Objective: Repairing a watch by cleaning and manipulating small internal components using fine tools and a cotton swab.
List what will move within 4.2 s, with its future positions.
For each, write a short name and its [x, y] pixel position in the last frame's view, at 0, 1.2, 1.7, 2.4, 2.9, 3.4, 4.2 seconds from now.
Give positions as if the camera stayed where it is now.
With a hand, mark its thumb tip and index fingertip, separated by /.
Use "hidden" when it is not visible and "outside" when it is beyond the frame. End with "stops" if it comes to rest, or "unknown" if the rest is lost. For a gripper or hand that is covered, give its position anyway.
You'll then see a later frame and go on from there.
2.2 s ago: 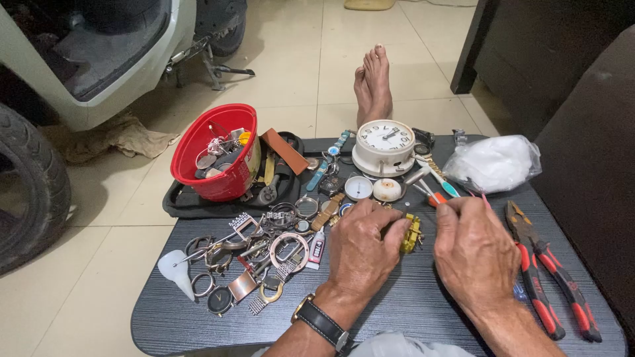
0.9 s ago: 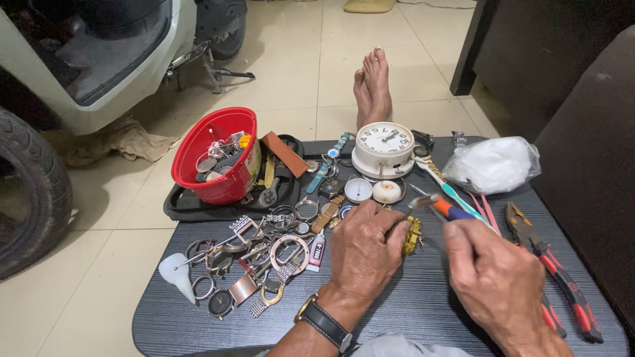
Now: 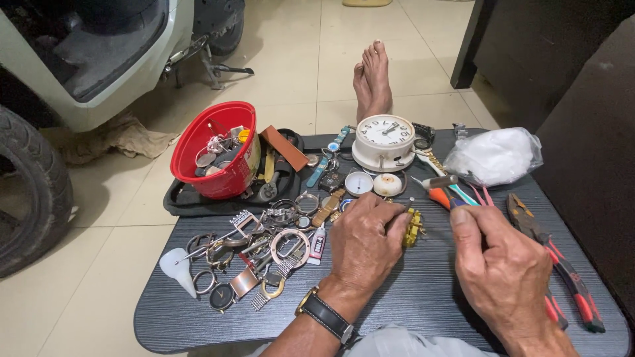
small watchmaker's hammer: [450, 199] [442, 207] [449, 203] [453, 198] [450, 202] [445, 201] [434, 209]
right hand: [462, 218]/[459, 218] [449, 223]/[450, 210] [454, 225]/[454, 208] [457, 220]/[457, 205] [454, 223]/[454, 205] [451, 224]/[448, 210] [444, 229]/[444, 223]

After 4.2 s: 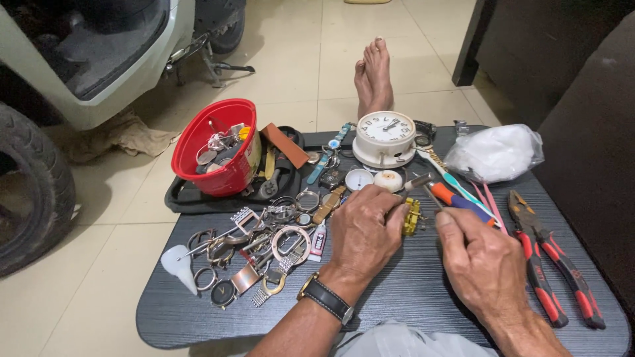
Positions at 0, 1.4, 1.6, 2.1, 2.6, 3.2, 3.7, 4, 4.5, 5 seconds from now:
small watchmaker's hammer: [435, 200] [433, 212] [415, 195] stops
yellow watch band holder block: [410, 217] [410, 214] [409, 214] [411, 215] [416, 220] [410, 227] stops
wristwatch with metal link band: hidden hidden hidden [410, 200] [406, 199] [405, 199] [401, 193] stops
right hand: [445, 222]/[445, 216] [450, 230]/[447, 223] [429, 222]/[424, 214] [422, 222]/[417, 214] [431, 214]/[426, 194] [415, 217]/[431, 189] [402, 212]/[406, 208] [400, 213]/[406, 206] [409, 212]/[408, 183] [400, 212]/[403, 190]

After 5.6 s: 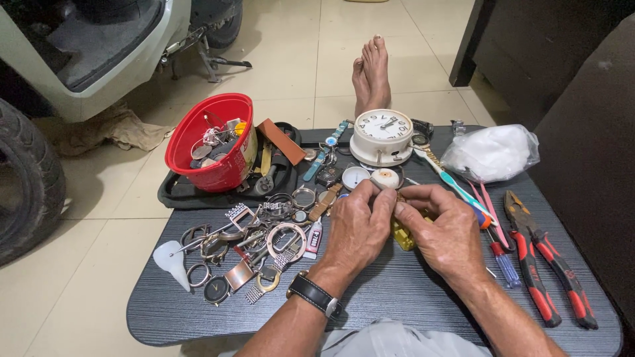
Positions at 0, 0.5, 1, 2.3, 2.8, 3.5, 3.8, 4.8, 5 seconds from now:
wristwatch with metal link band: [397, 196] [398, 197] [393, 195] [394, 194] [399, 198] [397, 202] [386, 210] [376, 215] [375, 216]
left hand: [383, 190]/[388, 206] [386, 199]/[392, 192] [385, 198]/[391, 193] [382, 197]/[387, 194] [401, 221]/[391, 197] [385, 209]/[393, 206] [386, 214]/[389, 210] [384, 216]/[383, 219] [389, 215]/[384, 221]
right hand: [391, 210]/[400, 195] [400, 200]/[410, 188] [408, 201]/[412, 190] [419, 200]/[427, 190] [414, 204]/[412, 192] [407, 210]/[406, 195] [416, 215]/[412, 204] [409, 217]/[408, 209] [403, 219]/[400, 213]

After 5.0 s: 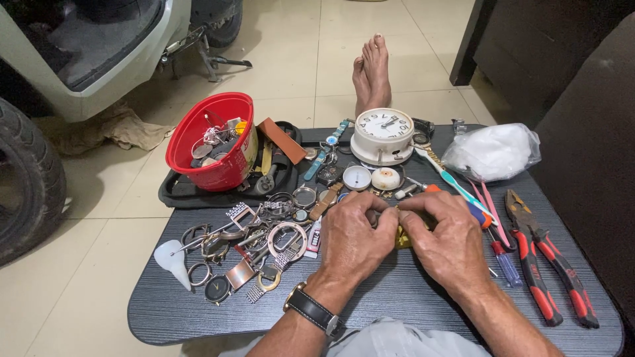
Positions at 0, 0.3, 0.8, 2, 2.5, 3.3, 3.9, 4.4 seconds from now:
small watchmaker's hammer: [408, 191] [408, 191] [408, 191] [423, 206] [422, 206] [426, 193] [422, 194] [419, 190]
wristwatch with metal link band: [376, 215] [375, 214] hidden [374, 184] stops
left hand: [390, 214]/[384, 220] [389, 213]/[384, 218] [376, 194]/[360, 165] [380, 193]/[375, 179] [383, 192]/[377, 189] [380, 183]/[376, 185] [380, 187]/[376, 188] [386, 185]/[381, 187]
right hand: [404, 218]/[401, 212] [406, 217]/[403, 210] [406, 214]/[405, 210] [433, 215]/[441, 217] [438, 212]/[445, 215] [406, 208]/[421, 208] [410, 213]/[420, 212] [416, 212]/[423, 211]

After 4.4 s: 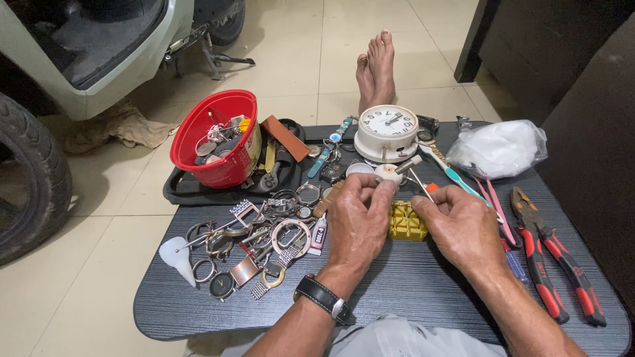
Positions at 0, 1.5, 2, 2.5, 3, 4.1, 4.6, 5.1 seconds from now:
small watchmaker's hammer: [423, 187] [422, 186] [444, 188] [445, 198] [447, 195] [436, 201] [442, 195] [442, 194]
wristwatch with metal link band: [379, 180] [396, 183] hidden hidden hidden hidden hidden [387, 182]
left hand: [389, 183]/[384, 184] [398, 187]/[396, 185] [411, 200]/[410, 193] [412, 201]/[410, 191] [413, 202]/[412, 194] [409, 204]/[408, 195] [405, 198]/[404, 195] [396, 191]/[395, 189]
right hand: [419, 209]/[426, 209] [424, 211]/[428, 211] [448, 211]/[447, 201] [454, 215]/[461, 211] [454, 217]/[452, 208] [442, 218]/[441, 214] [440, 213]/[443, 213] [433, 208]/[436, 213]

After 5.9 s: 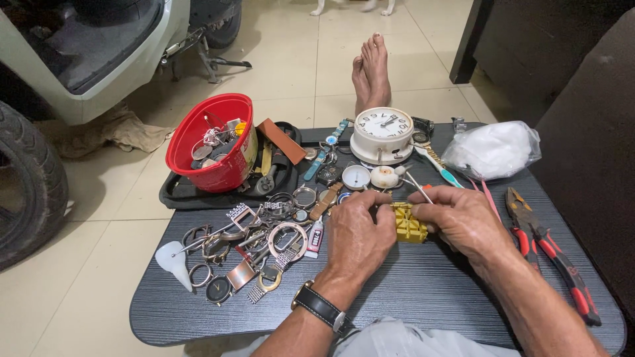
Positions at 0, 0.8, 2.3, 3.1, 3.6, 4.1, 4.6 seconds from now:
left hand: [384, 210]/[391, 204] [389, 204]/[394, 199] [394, 211]/[396, 206] [385, 197]/[389, 198] [376, 192]/[380, 191] stops
right hand: [416, 211]/[410, 196] [416, 194]/[416, 190] [412, 216]/[411, 205] [411, 213]/[410, 201] [415, 216]/[412, 204] [421, 215]/[414, 203] [422, 206]/[420, 195]

